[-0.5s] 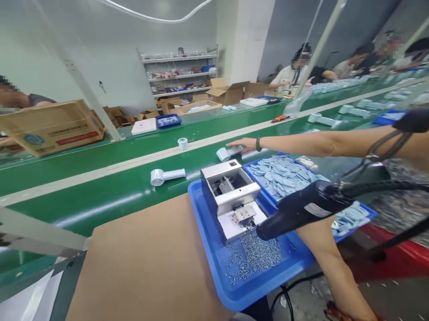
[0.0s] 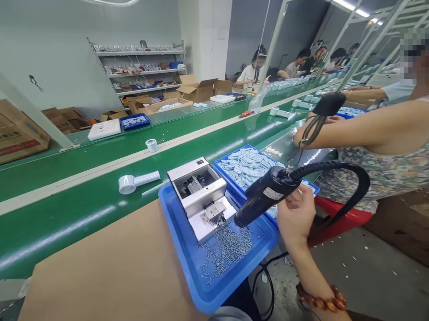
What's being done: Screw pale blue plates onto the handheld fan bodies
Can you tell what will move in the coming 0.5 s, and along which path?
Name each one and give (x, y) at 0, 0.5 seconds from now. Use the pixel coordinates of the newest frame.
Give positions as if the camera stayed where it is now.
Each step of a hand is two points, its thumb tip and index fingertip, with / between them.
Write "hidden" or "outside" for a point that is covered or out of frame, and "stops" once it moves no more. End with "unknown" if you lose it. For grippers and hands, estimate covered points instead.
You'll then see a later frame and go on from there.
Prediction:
right hand: (274, 189)/(283, 187) outside/(190, 303)

